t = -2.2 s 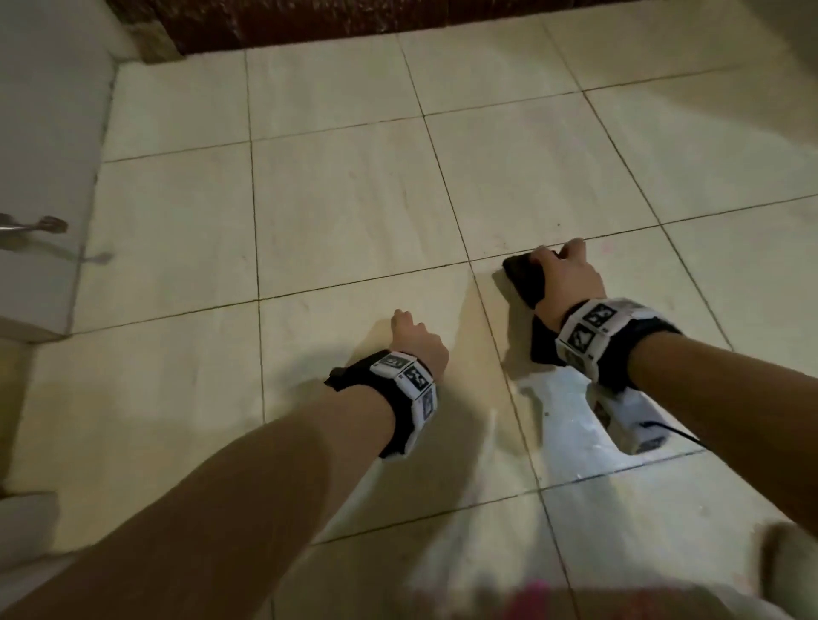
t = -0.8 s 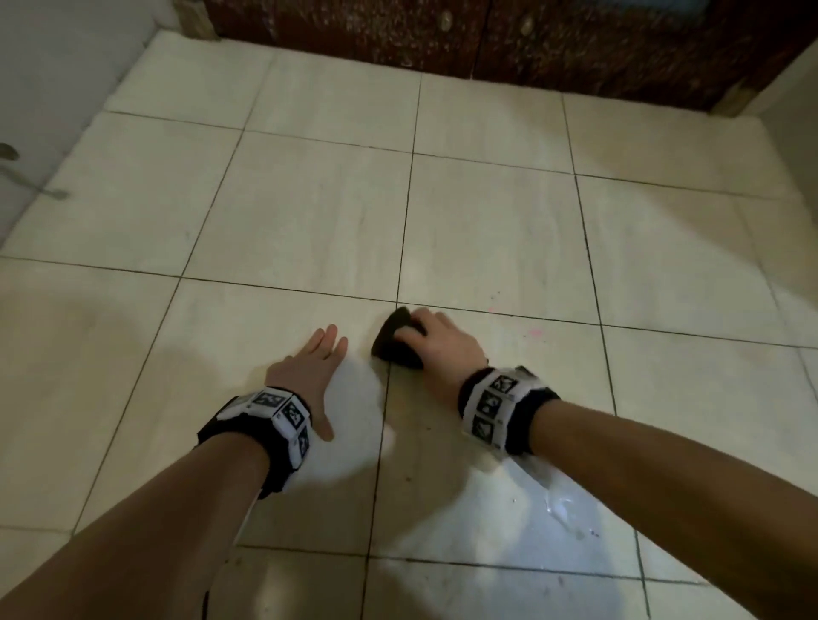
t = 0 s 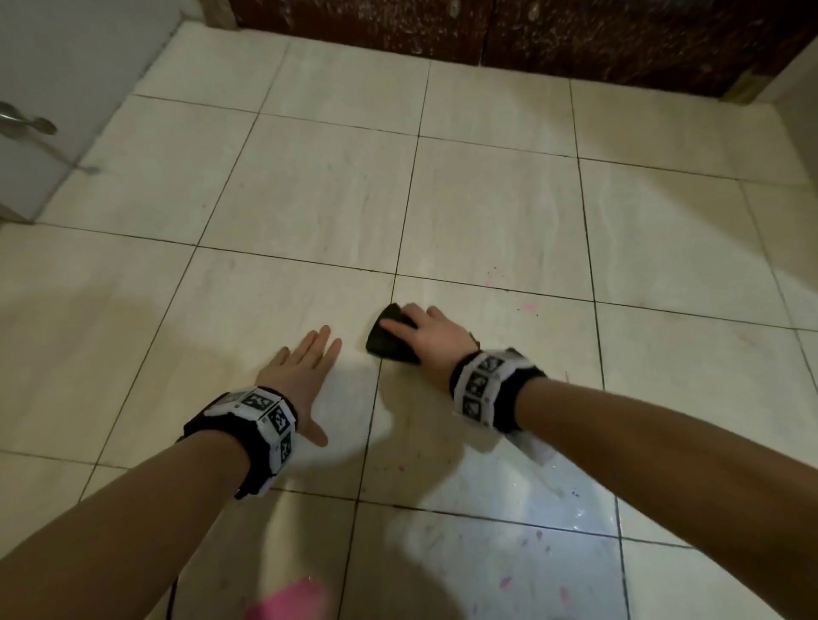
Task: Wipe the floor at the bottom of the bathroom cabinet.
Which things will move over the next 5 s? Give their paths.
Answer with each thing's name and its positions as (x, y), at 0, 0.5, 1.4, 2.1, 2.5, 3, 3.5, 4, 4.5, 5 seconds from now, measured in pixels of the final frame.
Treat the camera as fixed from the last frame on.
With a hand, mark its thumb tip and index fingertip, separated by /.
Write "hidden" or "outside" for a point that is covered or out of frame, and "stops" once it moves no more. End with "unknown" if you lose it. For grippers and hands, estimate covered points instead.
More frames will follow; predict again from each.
dark folded cleaning cloth: (397, 337) (390, 489) (485, 330) (472, 334) (557, 288) (445, 437) (446, 393) (544, 345) (485, 465) (560, 450)
left hand: (326, 439)/(335, 335) (320, 423)/(336, 335) (410, 409)/(416, 324) (411, 405)/(419, 321) (411, 406)/(421, 321) (413, 407)/(420, 323) (363, 450)/(378, 350) (375, 453)/(402, 356) (392, 457)/(415, 358) (370, 447)/(398, 349)
right hand: (410, 351)/(380, 317) (412, 503)/(365, 480) (501, 347)/(470, 307) (473, 346)/(454, 324) (563, 318)/(554, 276) (459, 455)/(435, 428) (450, 411)/(434, 382) (555, 372)/(536, 327) (502, 484)/(475, 442) (567, 489)/(549, 426)

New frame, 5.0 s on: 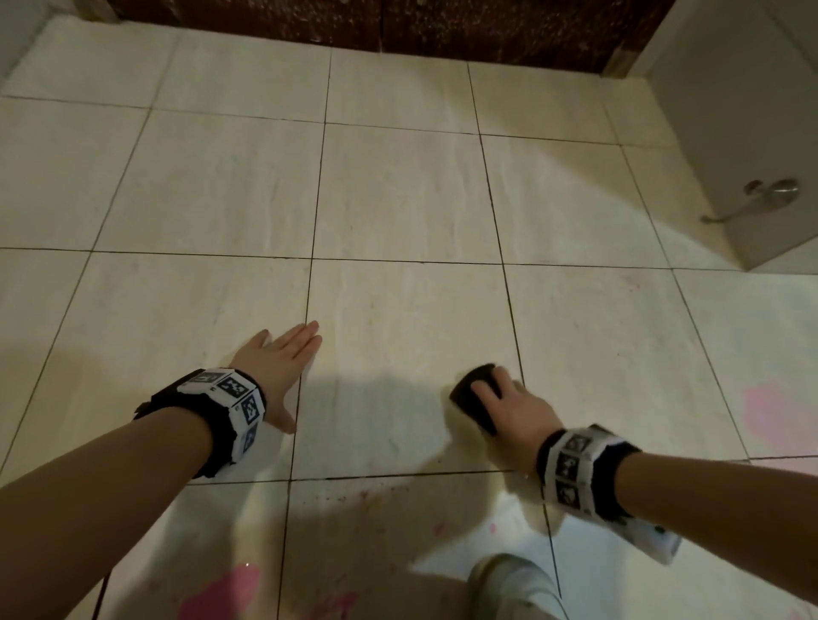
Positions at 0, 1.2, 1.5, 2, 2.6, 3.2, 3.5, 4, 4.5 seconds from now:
dark folded cleaning cloth: (479, 400) (319, 469) (370, 431) (375, 361) (474, 340) (506, 291) (513, 314) (569, 419) (535, 318)
left hand: (299, 426)/(319, 329) (266, 368)/(281, 369) (353, 473)/(370, 410) (344, 389)/(358, 348) (462, 361)/(455, 327) (502, 309)/(488, 274) (504, 346)/(512, 295) (530, 498)/(542, 433) (526, 347)/(526, 299)
right hand: (488, 433)/(469, 380) (354, 465)/(317, 448) (466, 431)/(413, 380) (458, 391)/(438, 361) (569, 379)/(539, 326) (603, 338)/(577, 302) (659, 356)/(631, 317) (643, 352)/(606, 323) (660, 356)/(629, 319)

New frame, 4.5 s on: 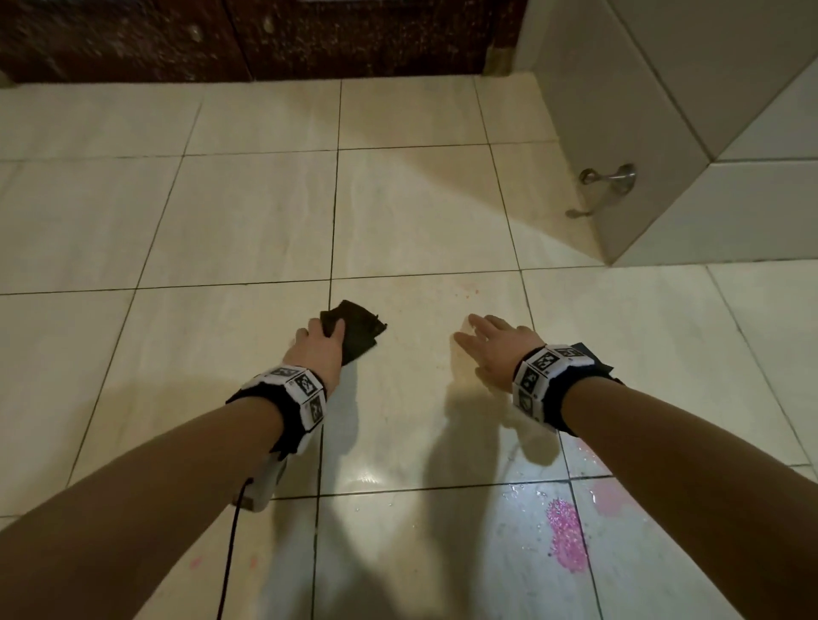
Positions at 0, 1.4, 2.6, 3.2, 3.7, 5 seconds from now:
dark folded cleaning cloth: (348, 334) (414, 416) (415, 340) (406, 416) (494, 323) (490, 338)
left hand: (333, 365)/(340, 314) (361, 365)/(375, 303) (363, 393)/(357, 305) (364, 395)/(357, 306) (364, 392)/(355, 319) (349, 424)/(358, 332)
right hand: (481, 367)/(456, 328) (432, 419)/(409, 385) (432, 368)/(412, 316) (440, 480)/(422, 430) (506, 351)/(490, 302) (510, 364)/(488, 312)

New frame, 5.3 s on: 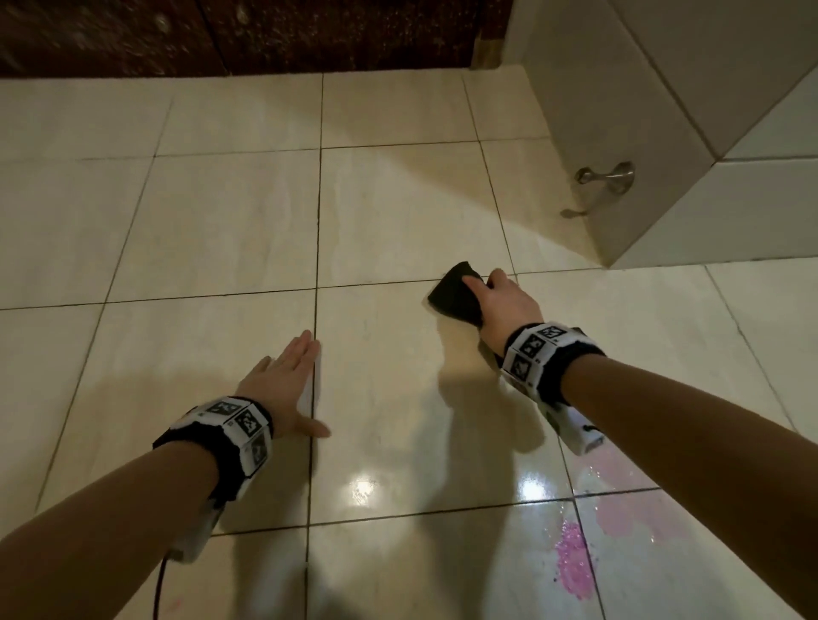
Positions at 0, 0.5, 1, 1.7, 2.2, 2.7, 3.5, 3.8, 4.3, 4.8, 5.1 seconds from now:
dark folded cleaning cloth: (461, 298) (329, 359) (403, 475) (489, 393) (513, 364) (520, 391) (613, 368) (629, 394) (628, 359) (710, 436) (557, 294)
left hand: (333, 431)/(315, 336) (262, 408)/(266, 338) (419, 395)/(393, 385) (459, 396)/(480, 355) (506, 377)/(496, 341) (527, 395)/(506, 361) (599, 375)/(601, 337) (597, 416)/(624, 366) (592, 373)/(623, 333) (677, 447)/(701, 429) (542, 302)/(545, 271)
right hand: (486, 319)/(468, 271) (364, 386)/(323, 352) (502, 457)/(477, 464) (560, 431)/(558, 360) (646, 364)/(632, 320) (660, 359)/(643, 327) (704, 407)/(684, 365) (707, 403)/(690, 362) (701, 402)/(680, 361) (706, 395)/(684, 358) (717, 397)/(687, 362)

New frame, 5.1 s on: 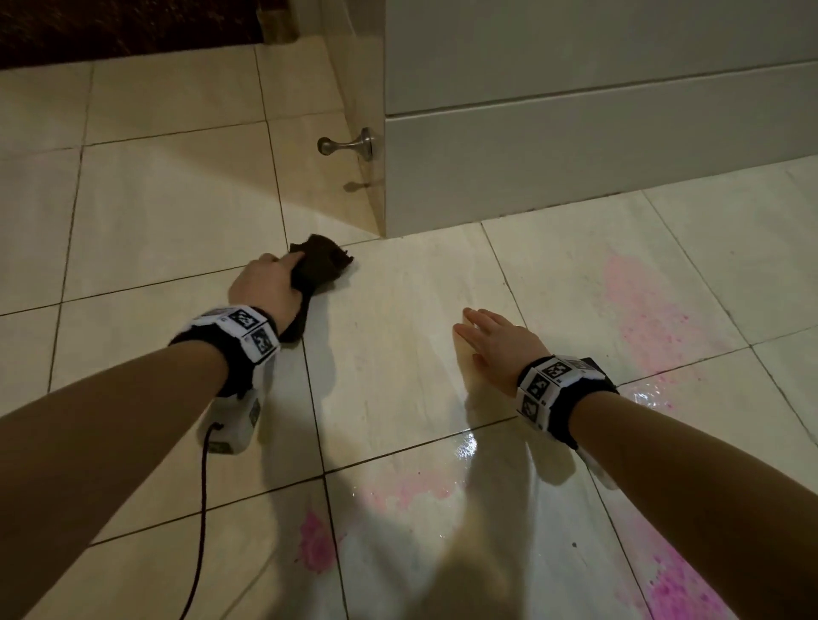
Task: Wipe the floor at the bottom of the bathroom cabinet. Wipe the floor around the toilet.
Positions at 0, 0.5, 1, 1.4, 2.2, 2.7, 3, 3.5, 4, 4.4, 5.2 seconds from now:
dark folded cleaning cloth: (311, 272) (416, 368) (386, 401) (477, 247) (421, 266) (375, 415) (455, 299) (420, 468) (519, 363) (495, 452) (551, 411)
left hand: (295, 283)/(303, 250) (395, 395)/(422, 353) (313, 377)/(299, 288) (314, 377)/(299, 287) (314, 376)/(301, 286) (311, 377)/(300, 286) (310, 377)/(300, 287) (312, 375)/(301, 289) (359, 336)/(342, 293) (442, 372)/(449, 299) (524, 415)/(549, 370)
right hand: (474, 350)/(454, 320) (473, 345)/(446, 315) (412, 423)/(360, 400) (484, 255)/(490, 222) (435, 277)/(420, 236) (384, 429)/(378, 438) (470, 318)/(449, 277) (468, 549)/(424, 483) (530, 392)/(513, 336) (518, 480)/(484, 427) (598, 414)/(564, 363)

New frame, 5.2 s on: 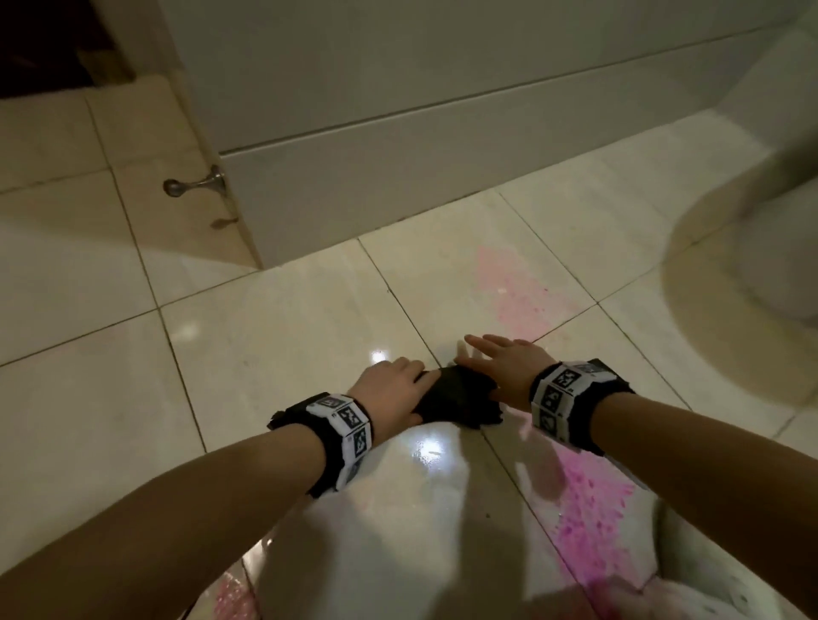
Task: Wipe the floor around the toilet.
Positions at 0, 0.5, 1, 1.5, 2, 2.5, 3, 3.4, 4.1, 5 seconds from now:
dark folded cleaning cloth: (447, 398) (463, 335) (419, 290) (416, 285) (404, 244) (496, 341) (429, 253) (517, 334) (457, 226) (472, 239)
left hand: (424, 408)/(439, 361) (450, 362)/(460, 317) (417, 299)/(406, 271) (415, 291)/(406, 283) (393, 265)/(396, 229) (464, 382)/(480, 346) (418, 276)/(422, 238) (491, 381)/(502, 348) (454, 247)/(449, 217) (439, 317)/(416, 250)
right hand: (487, 390)/(452, 351) (509, 315)/(480, 277) (494, 240)/(488, 226) (499, 244)/(492, 235) (524, 255)/(513, 238) (527, 259)/(514, 240) (531, 255)/(517, 235) (533, 253)/(514, 234) (545, 242)/(518, 223) (485, 236)/(463, 218)

